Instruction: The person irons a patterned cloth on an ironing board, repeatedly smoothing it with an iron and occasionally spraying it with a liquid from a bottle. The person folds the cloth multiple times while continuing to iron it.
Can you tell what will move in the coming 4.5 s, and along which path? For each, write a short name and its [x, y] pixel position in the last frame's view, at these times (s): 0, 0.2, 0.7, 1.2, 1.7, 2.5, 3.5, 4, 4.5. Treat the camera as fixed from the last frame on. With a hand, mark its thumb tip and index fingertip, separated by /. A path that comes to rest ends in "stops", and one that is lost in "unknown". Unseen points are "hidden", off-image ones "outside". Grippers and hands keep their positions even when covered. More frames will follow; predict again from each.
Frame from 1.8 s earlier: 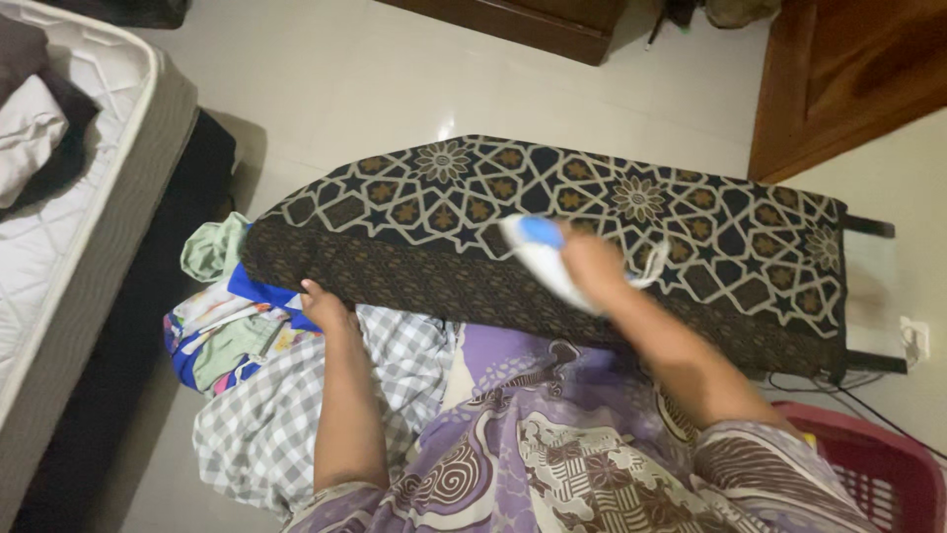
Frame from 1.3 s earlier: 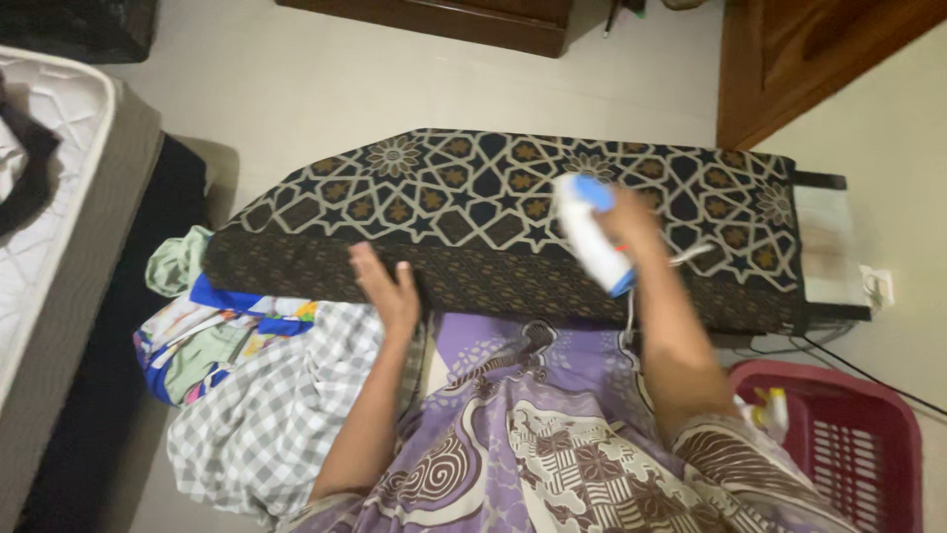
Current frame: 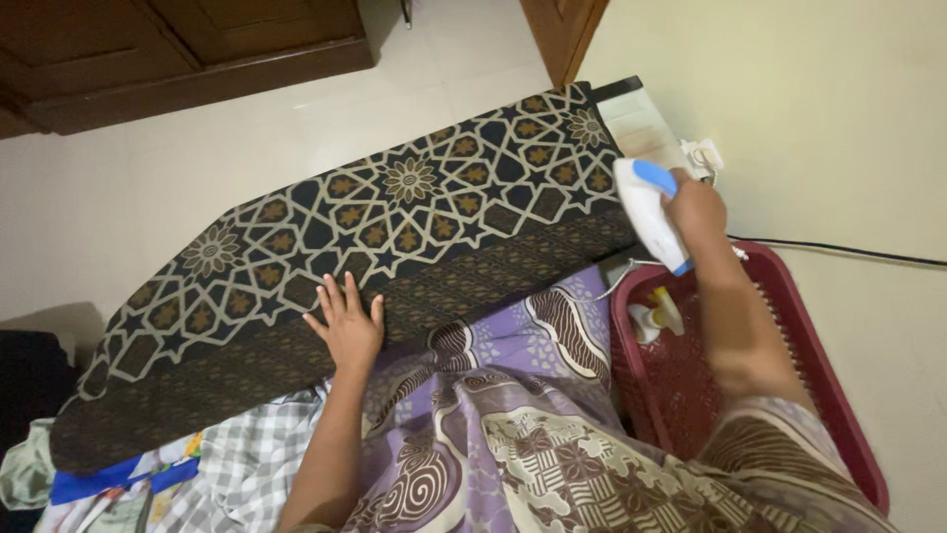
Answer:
white and blue iron: [654, 215] [681, 190] [654, 177] [670, 190] stops
dark geometric patterned cloth: [370, 252] [370, 252] [370, 252] [370, 252] [374, 275] [360, 229] [403, 306] [402, 288] [400, 281]
left hand: [379, 297]/[345, 274] [377, 298]/[349, 275] [352, 328]/[336, 308] [222, 390]/[192, 421] [165, 402]/[191, 372] [67, 357]/[85, 340] [215, 485]/[208, 489] [328, 361]/[313, 343] [376, 273]/[370, 268]
right hand: [665, 196]/[669, 176] [684, 174]/[695, 152] [660, 167]/[672, 134] [599, 263]/[595, 266] [614, 240]/[610, 252] [631, 124]/[608, 107] [636, 323]/[670, 270] [522, 272]/[521, 245] [540, 171]/[542, 157]

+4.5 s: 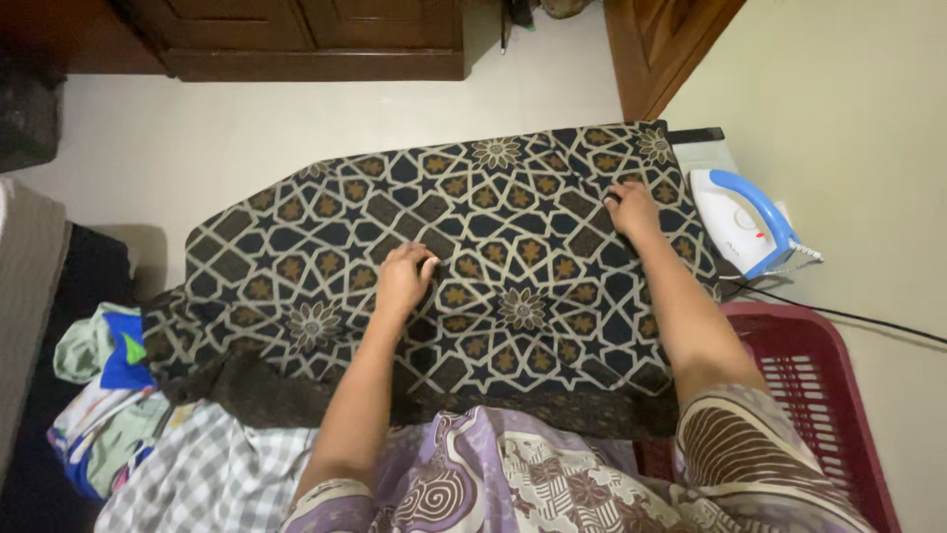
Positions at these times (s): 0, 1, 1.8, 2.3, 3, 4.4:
white and blue iron: [740, 224] [740, 224] [781, 208] [565, 287] [586, 288] [443, 260]
dark geometric patterned cloth: [451, 274] [433, 285] [426, 277] stops
left hand: [434, 260]/[428, 254] [481, 233]/[477, 209] [467, 273]/[448, 237] [452, 261]/[445, 233] [437, 266]/[432, 239] [352, 289]/[322, 265]
right hand: [607, 199]/[611, 187] [683, 142]/[683, 135] [777, 196]/[793, 169] [562, 279]/[541, 257] [580, 282]/[558, 254] [438, 249]/[421, 237]

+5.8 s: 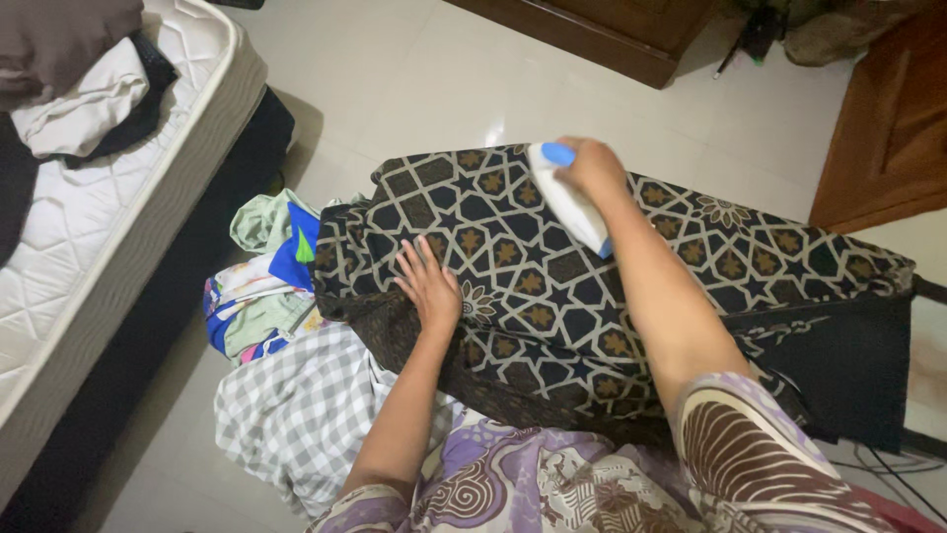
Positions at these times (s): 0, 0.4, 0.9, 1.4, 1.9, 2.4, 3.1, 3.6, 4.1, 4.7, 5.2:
white and blue iron: [570, 198] [470, 245] [487, 241] [699, 251] [612, 338] [682, 315] [568, 261] [738, 273] [593, 247] [575, 213] [707, 255]
left hand: [446, 271]/[418, 239] [443, 276]/[399, 254] [442, 275]/[401, 250] [440, 278]/[408, 249] [487, 278]/[484, 247] [519, 281]/[497, 246] [491, 271]/[457, 241] [503, 277]/[472, 244] [510, 277]/[472, 245] [512, 275]/[472, 244] unknown
right hand: [554, 179]/[550, 148] [454, 242]/[435, 216] [473, 231]/[458, 202] [701, 224]/[709, 196] [600, 340]/[580, 303] [665, 297]/[668, 259] [564, 246]/[555, 216] [719, 267]/[717, 229] [574, 249]/[561, 213] [559, 198]/[558, 166] [701, 232]/[716, 197]

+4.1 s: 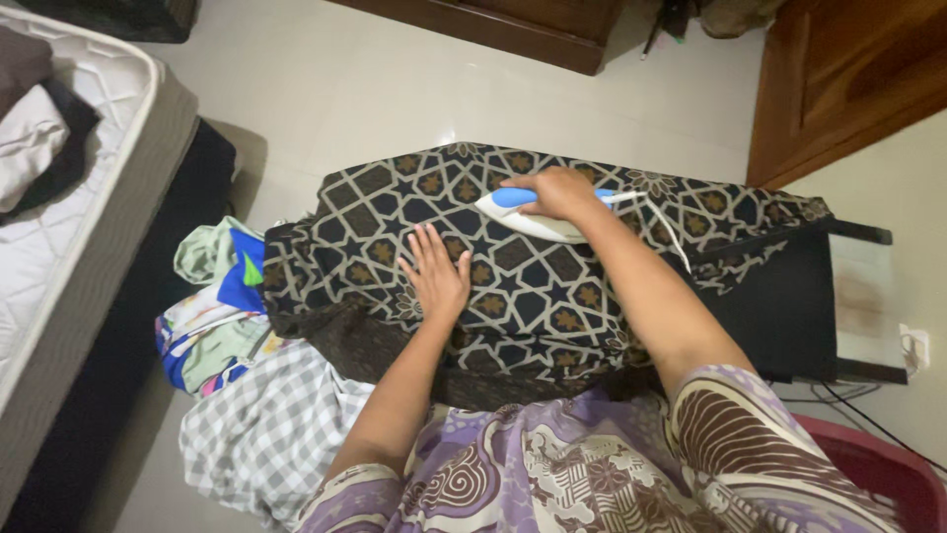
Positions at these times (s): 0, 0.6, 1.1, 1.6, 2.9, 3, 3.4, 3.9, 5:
white and blue iron: [539, 213] [519, 181] [659, 210] [729, 259] [908, 355] [945, 365] [926, 340] outside [940, 369]
dark geometric patterned cloth: [511, 274] [511, 274] [511, 274] [511, 274] [511, 274] [511, 274] [511, 274] [511, 274] [538, 267]
right hand: [522, 218]/[505, 186] [502, 172]/[498, 143] [636, 189]/[645, 155] [699, 229]/[710, 199] [845, 311]/[875, 283] [879, 322]/[915, 297] [876, 312]/[906, 286] [863, 291]/[907, 269] [649, 363]/[654, 364]

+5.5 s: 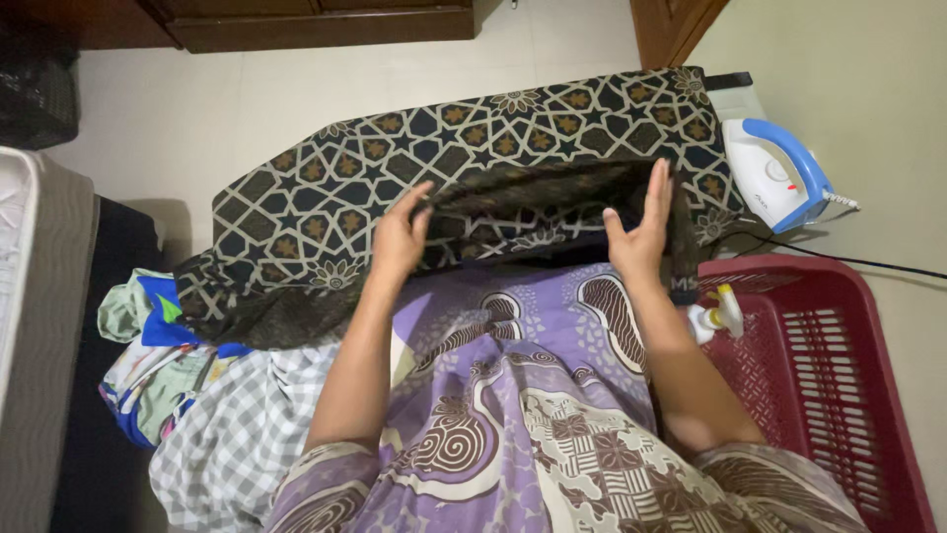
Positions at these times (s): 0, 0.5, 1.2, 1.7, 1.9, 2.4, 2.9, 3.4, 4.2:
dark geometric patterned cloth: [459, 192] [456, 191] [454, 198] [459, 208] [460, 204] [473, 200] [404, 189] [401, 196] [387, 180]
left hand: [431, 217]/[427, 184] [405, 259]/[378, 232] [407, 250]/[403, 224] [318, 288]/[318, 286] [265, 253]/[270, 245] [327, 273]/[330, 269] [355, 254]/[323, 275] [344, 244]/[340, 263] [251, 270]/[281, 264]
right hand: [614, 214]/[655, 179] [626, 234]/[665, 229] [749, 185]/[755, 171] [742, 205]/[758, 196] [750, 172]/[745, 163] [850, 226]/[852, 218] [577, 203]/[574, 181] [507, 212]/[498, 202] [559, 123]/[549, 111]

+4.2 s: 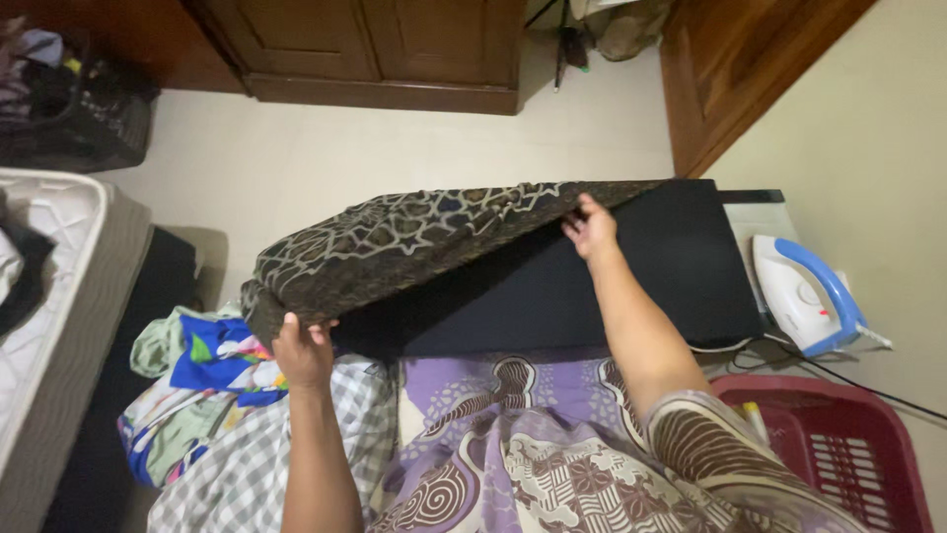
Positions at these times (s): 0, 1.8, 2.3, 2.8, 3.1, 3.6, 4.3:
dark geometric patterned cloth: [422, 241] [476, 294] [482, 275] [480, 278] [481, 277] [477, 273] [533, 216]
left hand: [286, 317]/[314, 314] [161, 387]/[181, 349] [484, 312]/[481, 294] [478, 335]/[474, 309] [479, 332]/[478, 306] [482, 331]/[480, 305] [427, 308]/[426, 292]
right hand: [588, 205]/[579, 194] [817, 363]/[804, 332] [524, 333]/[522, 305] [499, 301]/[490, 275] [510, 269]/[500, 270] [480, 254]/[493, 253] [765, 62]/[758, 58]

